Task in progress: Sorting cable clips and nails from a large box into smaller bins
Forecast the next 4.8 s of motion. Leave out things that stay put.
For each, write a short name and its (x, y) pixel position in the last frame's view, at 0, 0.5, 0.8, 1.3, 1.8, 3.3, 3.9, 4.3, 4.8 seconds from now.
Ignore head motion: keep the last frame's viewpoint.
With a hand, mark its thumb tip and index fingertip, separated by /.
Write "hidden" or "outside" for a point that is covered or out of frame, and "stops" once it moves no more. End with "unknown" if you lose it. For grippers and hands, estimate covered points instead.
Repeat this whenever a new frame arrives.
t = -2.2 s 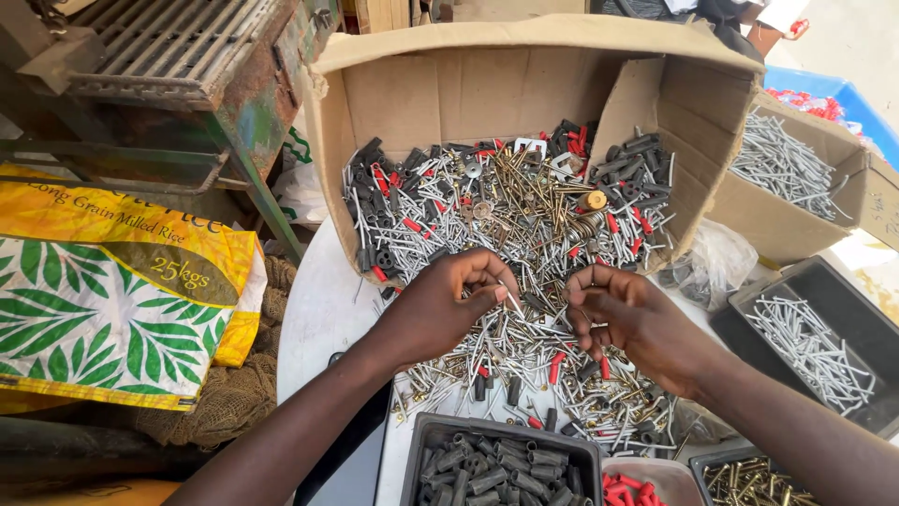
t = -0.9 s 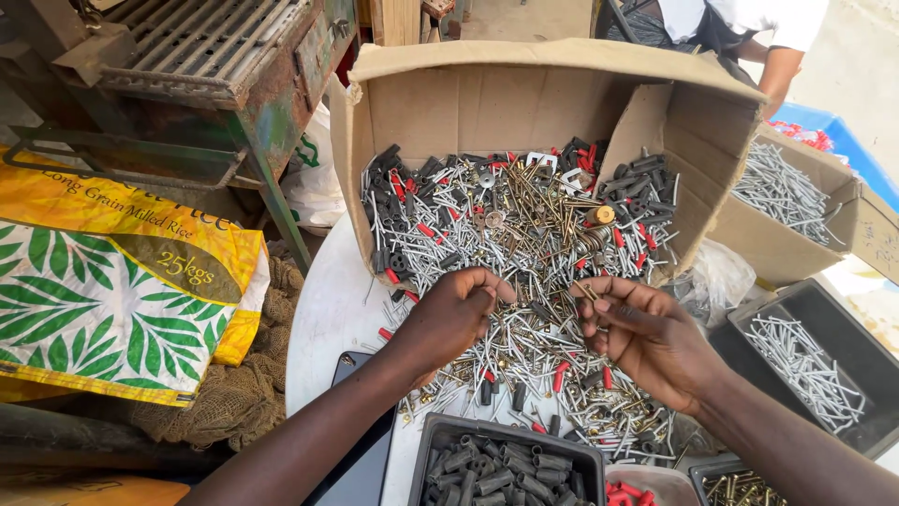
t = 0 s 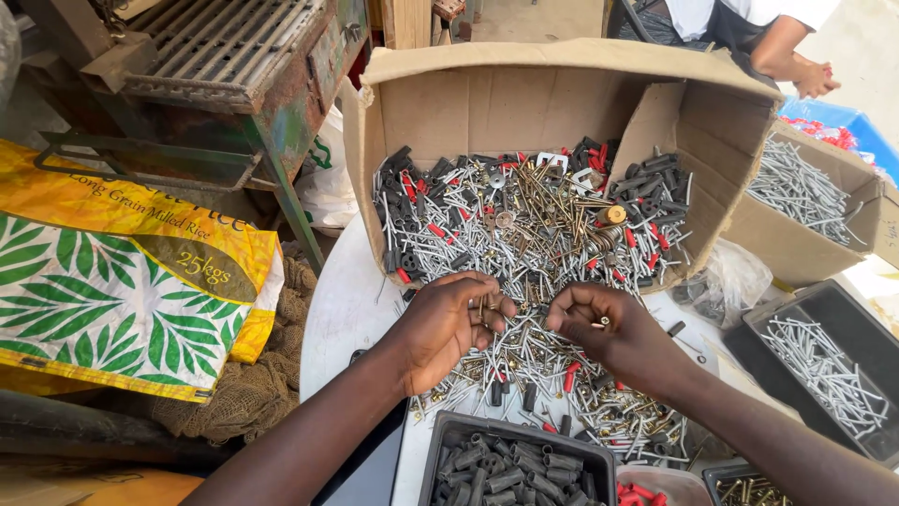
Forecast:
bunch of brass screws: (485, 309) (475, 308) (469, 307) (458, 306) (459, 315) (433, 315) (438, 331) (440, 319) (444, 303)
bunch of brass screws: (600, 323) (569, 331) (554, 335) (543, 333) (535, 371) (484, 360) (487, 359) (506, 328) (539, 296)
left hand: (492, 284)/(500, 290) (467, 341)/(476, 331) (455, 339)/(476, 326) (470, 319)/(477, 321) (480, 326)/(476, 334) (458, 308)/(453, 334) (443, 345)/(443, 346) (443, 341)/(441, 349) (469, 310)/(472, 317)
right hand: (552, 317)/(547, 333) (547, 346)/(533, 323) (547, 346)/(539, 321) (525, 343)/(510, 334) (515, 383)/(531, 381) (477, 368)/(473, 359) (488, 370)/(494, 362) (498, 348)/(497, 343) (524, 325)/(511, 314)

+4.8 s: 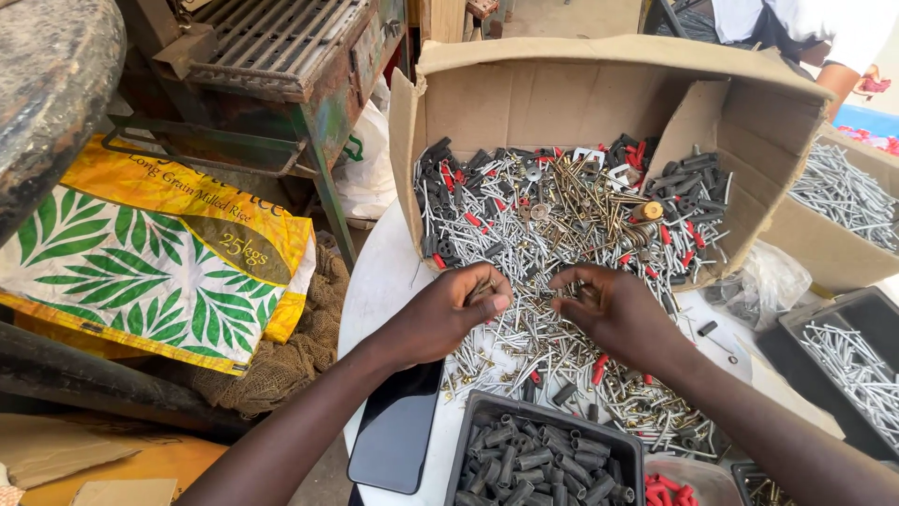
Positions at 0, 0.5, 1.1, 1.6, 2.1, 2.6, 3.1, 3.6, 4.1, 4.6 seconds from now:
bunch of brass screws: (482, 291) (478, 297) (471, 301) (478, 308) (481, 312) (485, 311) (490, 310) (516, 290) hidden hidden
bunch of brass screws: (575, 290) (537, 349) (527, 350) (532, 348) (566, 322) (543, 337) (618, 279) (612, 291) (612, 292) (573, 276)
left hand: (506, 298)/(508, 306) (513, 295)/(501, 308) (499, 307)/(502, 315) (491, 298)/(510, 299) (501, 320)/(496, 328) (485, 330)/(494, 325) (506, 285)/(515, 296) (542, 283)/(546, 300) (548, 307)/(550, 305) (535, 306)/(538, 302)
right hand: (558, 317)/(545, 306) (532, 356)/(538, 356) (529, 366)/(534, 361) (535, 365)/(541, 360) (547, 342)/(550, 350) (532, 352)/(541, 353) (619, 265)/(604, 280) (593, 292)/(602, 320) (592, 299)/(590, 304) (570, 285)/(576, 284)

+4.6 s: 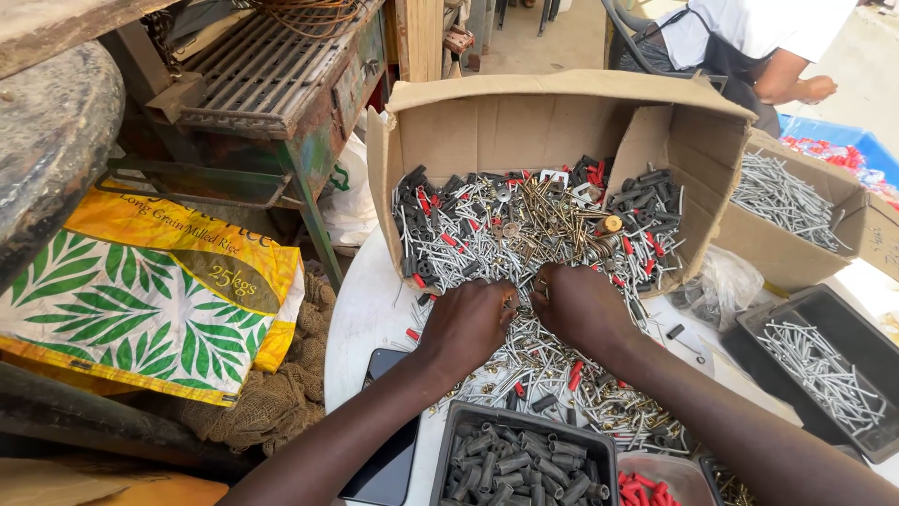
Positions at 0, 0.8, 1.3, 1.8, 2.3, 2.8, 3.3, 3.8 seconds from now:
bunch of brass screws: hidden hidden (525, 287) (524, 299) (522, 310) (538, 299) (554, 288) (571, 277)
bunch of brass screws: (541, 287) (634, 281) (599, 301) (613, 303) (649, 293) (692, 282) (631, 261) (581, 380)
left hand: (505, 316)/(508, 313) (520, 320)/(528, 318) (553, 293)/(533, 305) (543, 325)/(544, 319) (536, 280)/(535, 300) (572, 320)/(570, 324) (566, 317)/(572, 324) (596, 299)/(591, 296)
right hand: (538, 296)/(545, 295) (628, 259)/(620, 262) (570, 310)/(573, 324) (595, 314)/(595, 316) (587, 321)/(594, 319) (684, 265)/(676, 280) (624, 263)/(622, 285) (573, 405)/(582, 402)

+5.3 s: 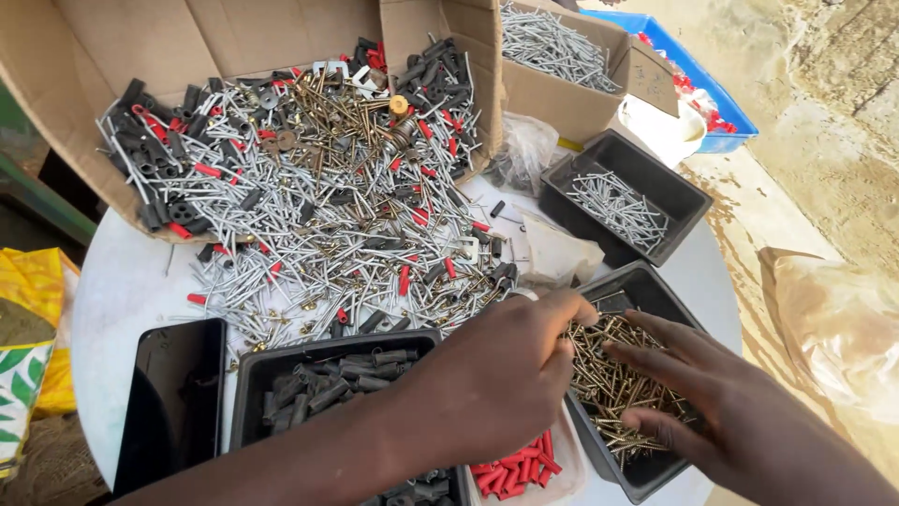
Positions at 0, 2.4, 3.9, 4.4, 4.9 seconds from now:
small bunch of brass screws: hidden hidden (480, 268) (470, 244) hidden
left hand: (563, 343)/(588, 320) (240, 326)/(279, 290) (331, 261)/(342, 250) (411, 280)/(406, 287) (465, 268)/(471, 272)
right hand: (633, 418)/(606, 344) (583, 340)/(580, 319) (486, 249)/(491, 247) (460, 261)/(489, 260) (506, 186)/(517, 186)

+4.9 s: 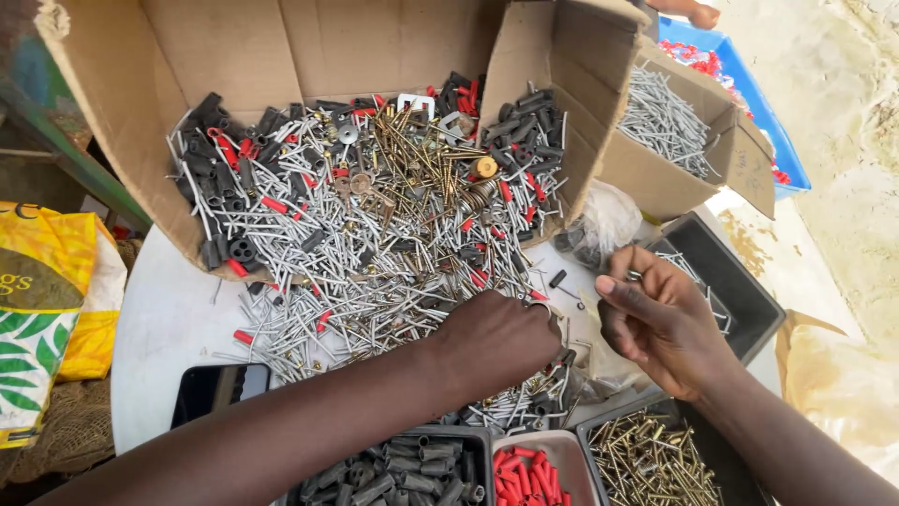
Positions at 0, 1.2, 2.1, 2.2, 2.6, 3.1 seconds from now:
small bunch of brass screws: hidden (563, 282) (555, 302) (569, 301) (649, 298) (753, 301)
few brass screws: hidden (506, 276) (539, 319) (542, 317) (551, 309) (563, 298)
left hand: (527, 340)/(532, 345) (513, 274)/(533, 282) (544, 322)/(529, 331) (543, 323)/(527, 334) (558, 332)/(547, 335) (581, 289)/(563, 301)
right hand: (600, 282)/(609, 281) (547, 299)/(556, 307) (547, 311)/(566, 307) (569, 283)/(582, 291) (654, 320)/(652, 325) (759, 308)/(739, 308)

